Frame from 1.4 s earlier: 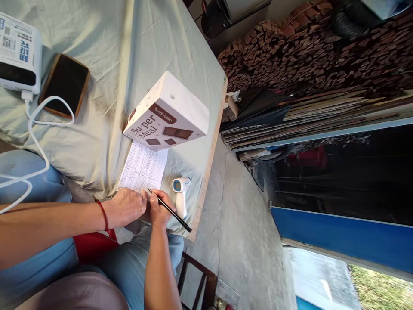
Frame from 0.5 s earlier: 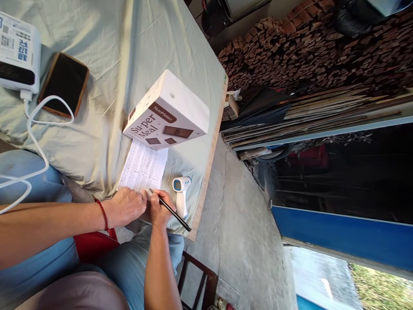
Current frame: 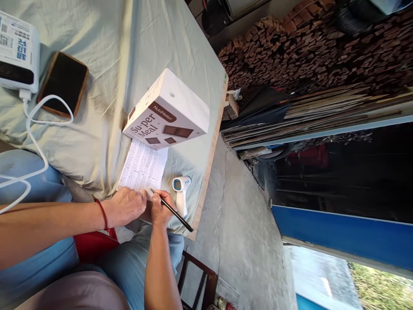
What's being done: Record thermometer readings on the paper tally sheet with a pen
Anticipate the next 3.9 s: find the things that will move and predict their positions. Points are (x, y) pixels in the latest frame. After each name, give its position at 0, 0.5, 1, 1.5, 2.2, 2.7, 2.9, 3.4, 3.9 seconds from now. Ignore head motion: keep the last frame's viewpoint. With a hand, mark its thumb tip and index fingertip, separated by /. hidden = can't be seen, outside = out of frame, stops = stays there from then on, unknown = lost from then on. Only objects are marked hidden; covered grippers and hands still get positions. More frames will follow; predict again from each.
black pen: (172, 210) (174, 217) (191, 211) (191, 215) (172, 186) (168, 188) (172, 190) (175, 211) (187, 228)
white infrared thermometer: (181, 193) (181, 193) (179, 190) (187, 181) (164, 148) (162, 150) (162, 150) (180, 180) (183, 193)
white Super Meal box: (166, 112) (166, 112) (166, 117) (167, 107) (166, 103) (167, 103) (167, 103) (166, 116) (165, 117)
left hand: (135, 200)/(138, 201) (136, 200)/(139, 200) (133, 136)/(131, 106) (142, 123)/(142, 116) (143, 116)/(139, 120) (143, 117)/(139, 119) (143, 116)/(140, 118) (134, 130)/(139, 115) (133, 154)/(125, 154)
right hand: (157, 194)/(153, 194) (164, 196)/(162, 194) (180, 194)/(193, 198) (184, 195)/(186, 198) (163, 160)/(166, 166) (160, 162)/(165, 168) (162, 162)/(163, 167) (174, 191)/(181, 197) (182, 203)/(178, 195)

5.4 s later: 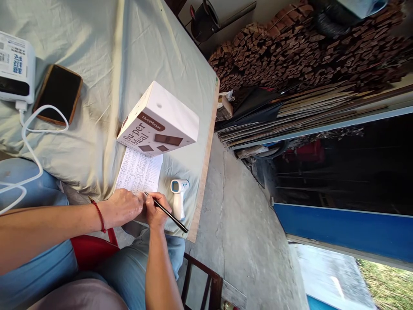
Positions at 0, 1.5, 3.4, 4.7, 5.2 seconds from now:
black pen: (167, 213) (167, 213) hidden (170, 186) (176, 214)
white infrared thermometer: (178, 195) (178, 195) hidden (158, 149) (178, 192)
white Super Meal box: (159, 121) (159, 121) (157, 108) (157, 107) (158, 121)
left hand: (132, 202)/(135, 203) (133, 201)/(136, 201) (135, 121)/(133, 120) (137, 123)/(131, 125) (127, 136)/(130, 122)

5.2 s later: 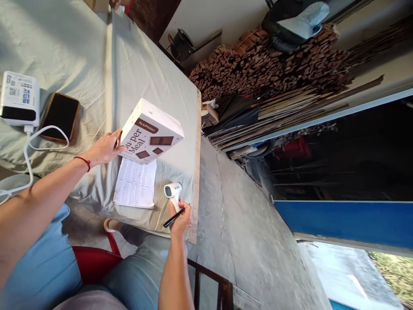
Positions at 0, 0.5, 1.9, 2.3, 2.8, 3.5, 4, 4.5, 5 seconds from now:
black pen: (174, 218) (175, 219) (166, 214) (166, 213) (166, 214) (167, 214) (180, 215) (192, 224) (161, 190)
white infrared thermometer: (174, 196) (176, 199) (176, 199) (176, 199) (176, 199) (176, 199) (175, 197) (171, 191) (152, 160)
white Super Meal box: (148, 134) (149, 136) (149, 136) (149, 136) (149, 136) (149, 136) (149, 136) (148, 137) (148, 125)
left hand: (123, 148)/(124, 136) (130, 186)/(125, 182) (132, 207)/(134, 208) (131, 208)/(135, 208) (131, 208)/(135, 209) (131, 209)/(134, 209) (124, 148)/(117, 132) (127, 151)/(129, 136) (133, 136)/(128, 135)
right hand: (172, 202)/(177, 205) (162, 202)/(158, 200) (147, 201)/(144, 203) (148, 201)/(145, 203) (149, 201)/(146, 203) (149, 202)/(147, 205) (169, 204)/(179, 204) (171, 199)/(173, 199) (153, 167)/(156, 171)

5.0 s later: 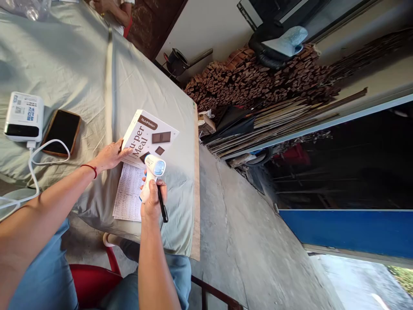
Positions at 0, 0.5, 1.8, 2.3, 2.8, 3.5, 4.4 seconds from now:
black pen: (162, 204) (160, 201) (177, 241) (168, 231) stops
white infrared thermometer: (152, 173) (150, 172) (174, 212) stops
white Super Meal box: (148, 138) (148, 137) (149, 148) stops
left hand: (133, 149)/(128, 147) (132, 152)/(127, 149) (132, 202)/(130, 203) unknown
right hand: (153, 180)/(156, 184) (151, 177)/(155, 183) (165, 218)/(163, 213) (148, 216)/(147, 217) (146, 215)/(145, 216) (149, 216)/(146, 217) (150, 216)/(147, 217)

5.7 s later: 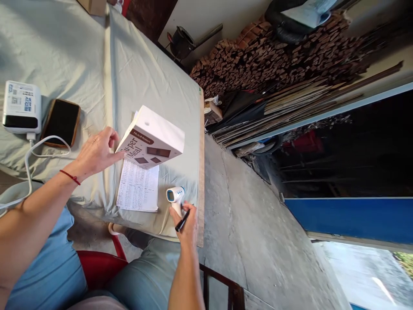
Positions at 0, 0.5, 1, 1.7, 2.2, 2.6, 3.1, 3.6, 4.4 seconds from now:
black pen: (183, 220) (186, 220) (169, 194) (172, 190) (177, 198) (182, 224) (177, 228) (169, 224) (168, 223)
white infrared thermometer: (176, 201) (167, 191) (154, 166) (154, 163) (157, 167) (175, 200) (178, 203) stops
white Super Meal box: (150, 139) (150, 134) (150, 129) (150, 127) (151, 127) (153, 141) stops
right hand: (173, 207)/(182, 207) (164, 197)/(167, 197) (155, 174)/(157, 177) (157, 170)/(158, 173) (160, 177)/(160, 179) (172, 207)/(178, 208) (167, 209)/(165, 205) (151, 209)/(149, 210) (152, 208)/(149, 209)

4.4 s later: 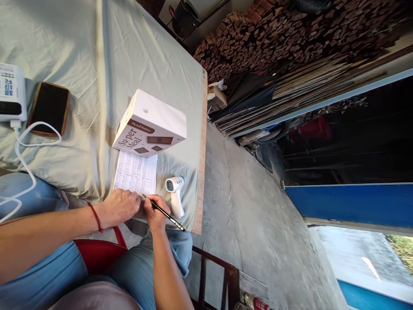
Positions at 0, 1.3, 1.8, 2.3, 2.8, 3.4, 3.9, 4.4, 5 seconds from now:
black pen: (165, 213) (166, 214) (167, 214) (185, 212) (179, 201) (171, 183) (168, 183) (181, 205) (181, 227)
white infrared thermometer: (175, 193) (175, 193) (175, 193) (173, 191) (166, 175) (154, 151) (152, 151) (167, 174) (178, 191)
white Super Meal box: (150, 125) (150, 125) (150, 125) (150, 125) (147, 123) (145, 114) (146, 113) (147, 118) (150, 127)
left hand: (131, 202)/(133, 204) (132, 201)/(134, 202) (130, 203)/(134, 202) (117, 140)/(113, 127) (124, 139)/(126, 127) (127, 128)/(124, 127) (127, 128)/(125, 128) (124, 134)/(125, 128) (128, 178)/(123, 176)
right hand: (148, 198)/(146, 199) (150, 198)/(148, 200) (150, 198)/(149, 201) (172, 201)/(181, 198) unknown

